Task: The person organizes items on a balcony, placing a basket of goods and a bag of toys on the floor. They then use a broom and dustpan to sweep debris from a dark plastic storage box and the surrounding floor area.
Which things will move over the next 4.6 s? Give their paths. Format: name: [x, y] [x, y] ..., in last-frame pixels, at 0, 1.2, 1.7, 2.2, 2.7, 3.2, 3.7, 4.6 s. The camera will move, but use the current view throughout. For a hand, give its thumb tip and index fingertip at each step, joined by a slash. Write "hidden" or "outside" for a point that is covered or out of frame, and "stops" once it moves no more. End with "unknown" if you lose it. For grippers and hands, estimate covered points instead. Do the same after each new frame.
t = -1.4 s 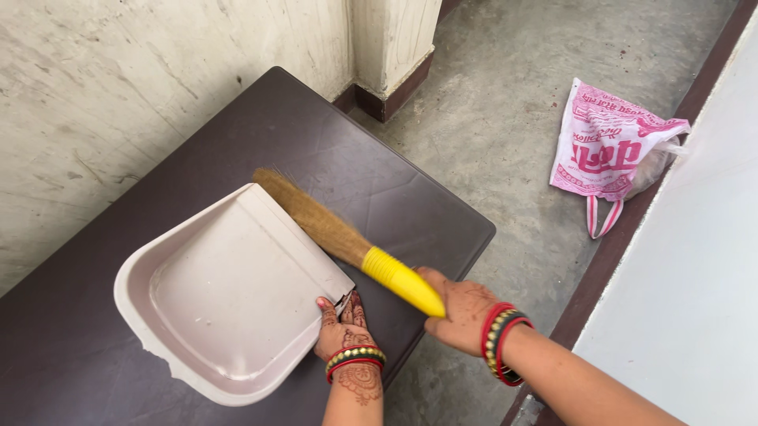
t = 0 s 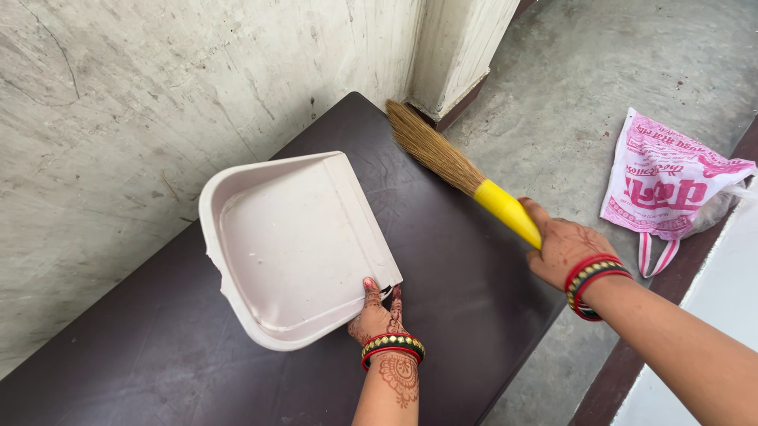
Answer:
pale pink plastic dustpan: [296, 248] [251, 289] [232, 285] [227, 283] [226, 285] [233, 286] [219, 298] [229, 302]
grass broom with yellow handle: [491, 198] [417, 203] [369, 211] [385, 181] [404, 201] [366, 253] [367, 214] [363, 245]
left hand: [364, 280]/[365, 288] [329, 282]/[346, 288] [303, 271]/[320, 274] [299, 268]/[310, 275] [296, 266]/[316, 267] [303, 270]/[314, 269] [293, 285]/[301, 287] [297, 292]/[306, 293]
right hand: [536, 253]/[526, 197] [448, 242]/[458, 219] [407, 248]/[391, 198] [415, 220]/[406, 173] [417, 233]/[426, 188] [390, 280]/[391, 234] [377, 246]/[385, 203] [370, 273]/[379, 234]

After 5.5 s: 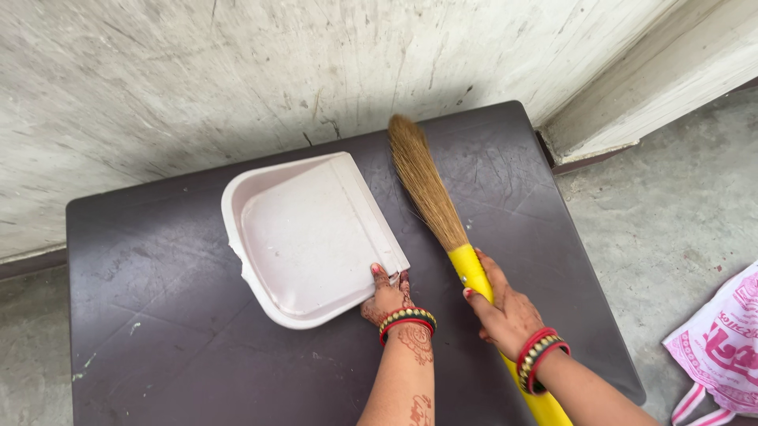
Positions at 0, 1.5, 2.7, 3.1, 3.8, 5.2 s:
pale pink plastic dustpan: [313, 239] [294, 243] [288, 245] [288, 244] [167, 282] [137, 323]
grass broom with yellow handle: [464, 260] [447, 282] [462, 245] [434, 266] [397, 277] [339, 337]
left hand: [375, 265]/[383, 270] [355, 271]/[359, 273] [344, 277]/[349, 280] [344, 275]/[344, 278] [250, 298]/[259, 300] [211, 340]/[220, 340]
right hand: [470, 289]/[488, 253] [439, 307]/[464, 261] [457, 268]/[477, 218] [431, 290]/[452, 239] [392, 305]/[414, 249] [327, 369]/[360, 312]

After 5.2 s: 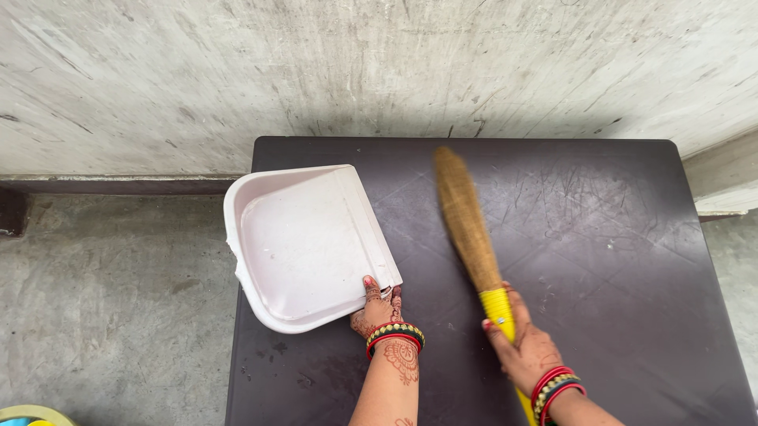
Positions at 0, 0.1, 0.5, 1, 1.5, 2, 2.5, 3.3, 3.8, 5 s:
pale pink plastic dustpan: [309, 247] [307, 247] [291, 247] [294, 249] [286, 249] [273, 256] [275, 251] [257, 250] [268, 260] [186, 284]
grass broom with yellow handle: [495, 303] [483, 310] [537, 302] [500, 303] [471, 347] [530, 319] [514, 334] [479, 288] [445, 338] [365, 292]
left hand: [367, 278]/[366, 282] [366, 278]/[365, 282] [351, 280]/[350, 283] [351, 282]/[350, 285] [343, 284]/[346, 288] [333, 289]/[332, 291] [334, 289]/[330, 290] [318, 291]/[313, 291] [331, 298]/[329, 299] [234, 328]/[244, 327]
right hand: [487, 325]/[513, 287] [478, 327]/[501, 284] [523, 315]/[554, 283] [490, 321]/[518, 279] [463, 377]/[483, 321] [514, 328]/[545, 292] [505, 347]/[530, 308] [470, 303]/[499, 263] [443, 350]/[459, 300] [349, 311]/[380, 267]

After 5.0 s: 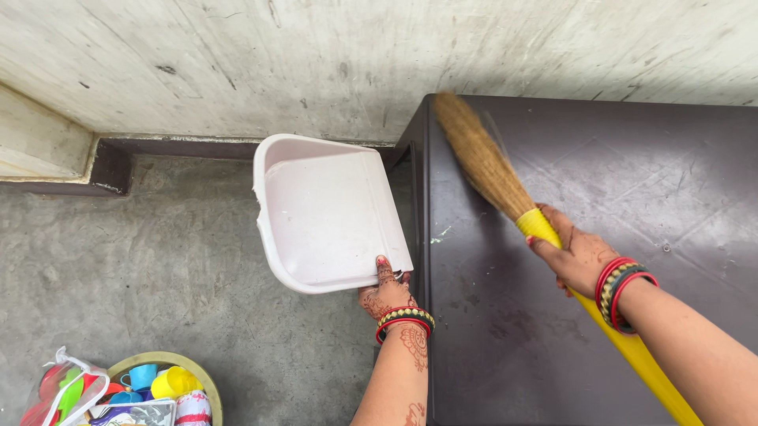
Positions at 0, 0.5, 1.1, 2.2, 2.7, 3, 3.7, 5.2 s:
pale pink plastic dustpan: [330, 214] [343, 211] [331, 220] [326, 240] [341, 249] [339, 248] [341, 250] [329, 220]
grass broom with yellow handle: [535, 226] [549, 255] [534, 283] [454, 330] [494, 332] [465, 337] [551, 319] [525, 285]
left hand: [379, 258]/[382, 259] [379, 265]/[374, 265] [365, 273]/[363, 275] [362, 288]/[363, 295] [374, 295]/[378, 300] [373, 294]/[379, 300] [375, 293]/[380, 298] [367, 273]/[366, 274]
right hand: [529, 241]/[543, 205] [537, 270]/[552, 229] [529, 301]/[537, 259] [446, 341]/[469, 298] [478, 342]/[514, 307] [452, 345]/[483, 306] [534, 320]/[579, 304] [509, 287]/[547, 259]

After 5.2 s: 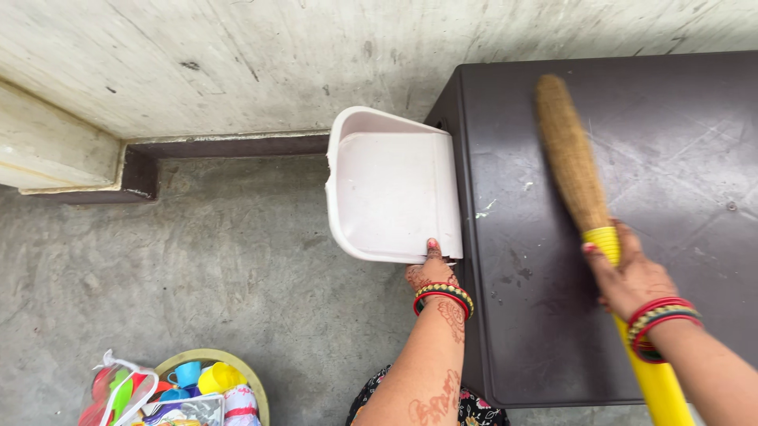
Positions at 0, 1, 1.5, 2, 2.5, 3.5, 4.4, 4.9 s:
pale pink plastic dustpan: [393, 188] [373, 214] [368, 220] [366, 214] [362, 214] [354, 204] [348, 207] [346, 209]
grass broom with yellow handle: [602, 244] [595, 303] [479, 306] [613, 300] [485, 305] [471, 273] [512, 208] [562, 218]
left hand: [432, 239]/[428, 241] [412, 258]/[414, 261] [407, 262]/[405, 260] [403, 261]/[403, 264] [403, 260]/[403, 258] [394, 252]/[391, 251] [387, 257]/[379, 254] [385, 256]/[378, 255]
right hand: [589, 244]/[623, 219] [586, 306]/[613, 278] [475, 314]/[490, 272] [602, 304]/[629, 268] [481, 317]/[487, 267] [464, 283]/[479, 264] [499, 213]/[525, 184] [549, 224]/[580, 195]

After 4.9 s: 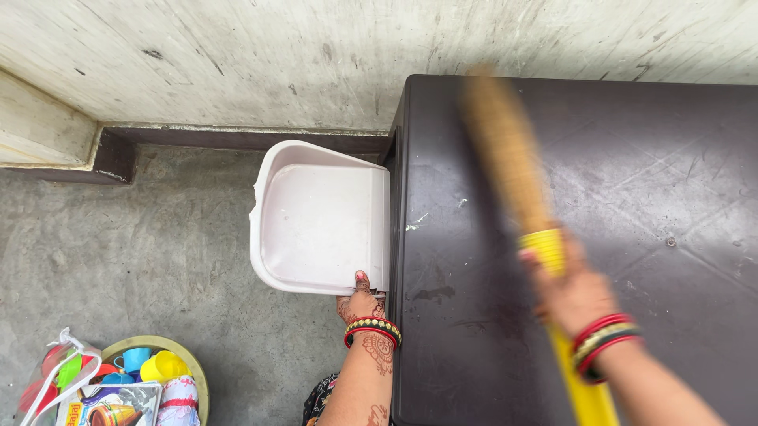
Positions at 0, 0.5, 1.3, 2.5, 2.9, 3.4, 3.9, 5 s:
pale pink plastic dustpan: [321, 220] [312, 216] [310, 213] [313, 214] [308, 215] [310, 210] [324, 205] [364, 219]
grass broom with yellow handle: [542, 247] [525, 272] [572, 281] [482, 228] [434, 263] [477, 262] [508, 275] [435, 261]
left hand: [360, 272]/[354, 269] [353, 269]/[344, 265] [347, 266]/[340, 263] [348, 268]/[341, 265] [346, 270]/[340, 268] [347, 267]/[338, 264] [361, 261]/[355, 258] [389, 279]/[385, 276]
right hand: [526, 254]/[564, 222] [511, 279]/[547, 250] [558, 282]/[590, 257] [466, 240]/[499, 204] [423, 277]/[450, 232] [462, 271]/[492, 235] [488, 281]/[526, 250] [413, 267]/[454, 240]

